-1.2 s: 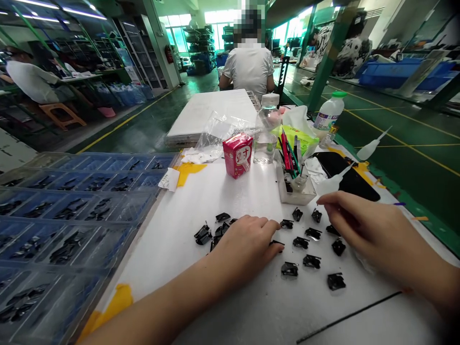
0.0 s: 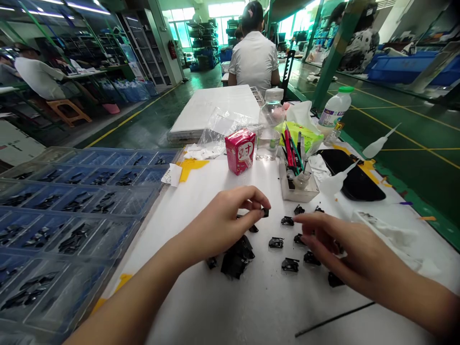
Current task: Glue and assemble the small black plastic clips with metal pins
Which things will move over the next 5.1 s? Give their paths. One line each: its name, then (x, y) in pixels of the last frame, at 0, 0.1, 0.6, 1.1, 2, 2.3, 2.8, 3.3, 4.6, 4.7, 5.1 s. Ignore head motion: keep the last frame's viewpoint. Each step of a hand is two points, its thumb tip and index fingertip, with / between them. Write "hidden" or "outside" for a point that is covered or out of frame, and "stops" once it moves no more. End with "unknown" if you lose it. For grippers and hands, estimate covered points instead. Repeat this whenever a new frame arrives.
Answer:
small black plastic clip: (264, 212) (273, 220) (295, 246) (290, 256) (296, 233) (296, 234) (287, 237) (340, 214) hidden hidden hidden
small black plastic clip: hidden hidden (225, 212) (220, 199) (214, 190) stops
white squeeze glue bottle: (333, 184) (333, 184) (333, 184) (333, 184) (333, 184) (333, 184) (356, 168) outside outside outside outside
left hand: (262, 213)/(270, 215) (275, 222)/(279, 222) (226, 217)/(231, 215) (230, 205)/(227, 202) (307, 235)/(303, 222) (306, 235)/(297, 224) (292, 230)/(291, 224) (361, 221)/(361, 212) (413, 210)/(393, 211) (390, 203)/(370, 204) (428, 202)/(442, 202)
right hand: (308, 237)/(294, 226) (299, 242)/(289, 228) (300, 255)/(297, 260) (300, 260)/(292, 258) (297, 232)/(312, 253) (350, 174)/(363, 179) (338, 171)/(338, 168) (448, 217)/(419, 212) outside outside outside

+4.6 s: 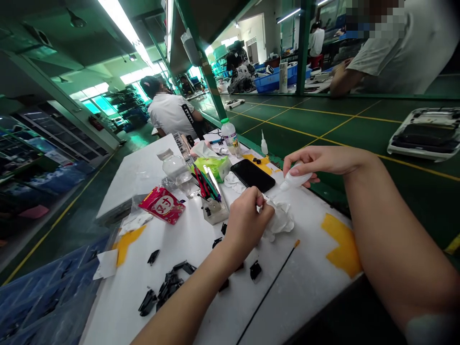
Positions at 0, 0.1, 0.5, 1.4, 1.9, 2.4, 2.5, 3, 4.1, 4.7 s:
small black plastic clip: hidden hidden hidden (199, 255) (212, 276) (211, 267) (209, 263) (203, 261) (209, 269) (212, 270)
white squeeze glue bottle: (296, 178) (322, 158) (315, 163) (204, 230) (218, 246) (221, 249) (222, 247) (220, 246) hidden (227, 240)
left hand: (271, 200)/(264, 206) (261, 201)/(255, 207) (266, 196)/(262, 198) (204, 254)/(215, 243) (206, 274)/(223, 253) (208, 268)/(217, 254) (207, 264)/(211, 253) (207, 267)/(209, 256) (219, 277)/(213, 266) (219, 277)/(215, 268)
right hand: (292, 173)/(292, 176) (306, 152)/(306, 159) (303, 156)/(305, 162) (189, 249)/(204, 237) (198, 268)/(215, 264) (207, 270)/(211, 267) (207, 268)/(212, 260) (200, 266)/(215, 260) unknown

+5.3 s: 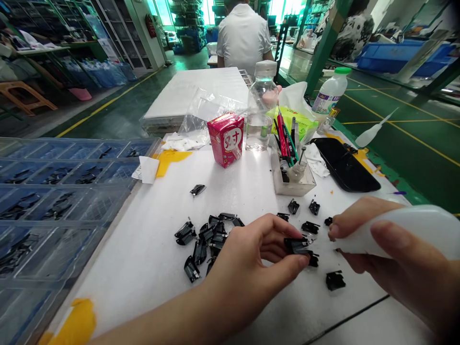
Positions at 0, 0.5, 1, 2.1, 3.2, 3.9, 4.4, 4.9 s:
small black plastic clip: (297, 245) (299, 248) (299, 248) (298, 246) (265, 203) (270, 210) stops
white squeeze glue bottle: (404, 232) (405, 230) (403, 231) (406, 228) (359, 223) (325, 236) (329, 235) (327, 238)
left hand: (314, 263)/(301, 246) (315, 264)/(302, 247) (315, 264)/(301, 247) (315, 263)/(300, 247) (284, 215)/(269, 203) (284, 220)/(274, 209) (288, 224)/(277, 212) (285, 221)/(275, 210)
right hand: (367, 220)/(335, 239) (380, 223)/(341, 239) (372, 221)/(336, 236) (377, 216)/(349, 236) (335, 206)/(327, 239) (291, 225)/(297, 254) (297, 230)/(301, 255) (293, 237)/(297, 259)

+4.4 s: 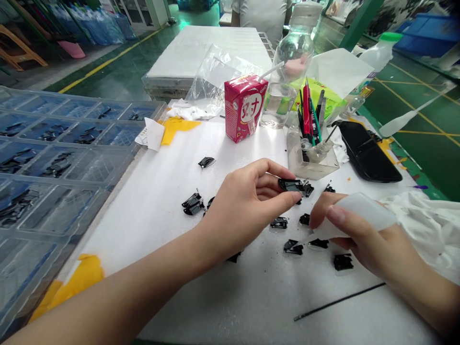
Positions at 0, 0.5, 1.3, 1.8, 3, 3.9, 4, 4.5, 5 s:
small black plastic clip: (290, 185) (290, 185) (288, 181) (289, 172) (279, 176) (280, 176) (281, 176) (279, 173) (280, 169)
white squeeze glue bottle: (356, 215) (353, 218) (359, 171) (361, 154) (356, 157) stops
short thin metal applicator: (329, 136) (329, 136) (329, 136) (329, 136) (316, 223) (309, 216) (306, 216) (329, 187) (337, 134)
left hand: (310, 201)/(298, 187) (307, 197)/(295, 185) (307, 193)/(294, 183) (317, 187)/(292, 171) (297, 190)/(284, 176) (299, 189)/(285, 176) (301, 189)/(284, 176) (299, 182)/(284, 174) (295, 176)/(284, 169)
right hand: (320, 206)/(314, 233) (313, 214)/(310, 237) unknown

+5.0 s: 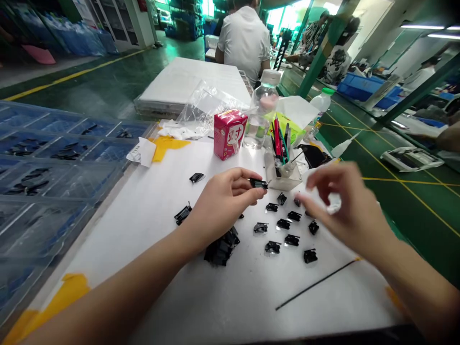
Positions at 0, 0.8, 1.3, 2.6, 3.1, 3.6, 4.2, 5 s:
small black plastic clip: (259, 183) (286, 200) (291, 214) (302, 222) (307, 224) (298, 221) (296, 223) (294, 228)
left hand: (269, 188)/(262, 183) (288, 208)/(295, 197) (283, 217)/(299, 213) unknown
right hand: (292, 195)/(302, 188) (319, 221)/(310, 226) (318, 221)/(307, 223) (313, 227)/(299, 220) (314, 234)/(302, 234) (300, 225)/(298, 215) (291, 227)/(281, 226) (293, 246)/(292, 223)

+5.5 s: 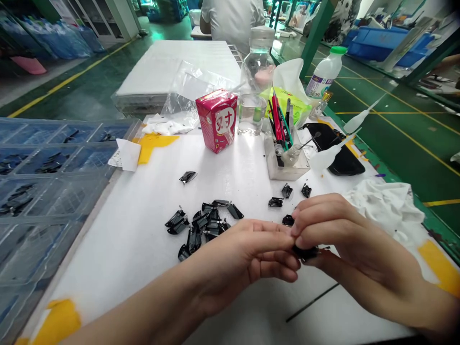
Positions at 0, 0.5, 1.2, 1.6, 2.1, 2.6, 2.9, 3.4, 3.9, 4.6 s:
small black plastic clip: (306, 252) (306, 257) (306, 241) (301, 232) (298, 224) (297, 229) (290, 226) (284, 216) (292, 228) (290, 231)
long thin black rod: (316, 299) (316, 299) (316, 299) (316, 299) (316, 299) (316, 299) (306, 306) (343, 264) hidden hidden
left hand: (314, 250)/(303, 253) (317, 257)/(305, 259) (309, 241)/(315, 246) (305, 234)/(304, 236) (300, 233)/(302, 223) (304, 235)/(299, 241) (293, 230)/(290, 237) (293, 222)/(292, 216) (307, 242)/(294, 213) (296, 243)/(291, 222)
right hand: (306, 255)/(297, 252) (315, 254)/(303, 261) (306, 251)/(302, 248) (306, 249)/(302, 223) (298, 227)/(284, 227) (297, 230)/(288, 222) (311, 309)/(305, 309) (312, 272)/(311, 271) (314, 231)/(304, 237) (309, 228)/(304, 237)

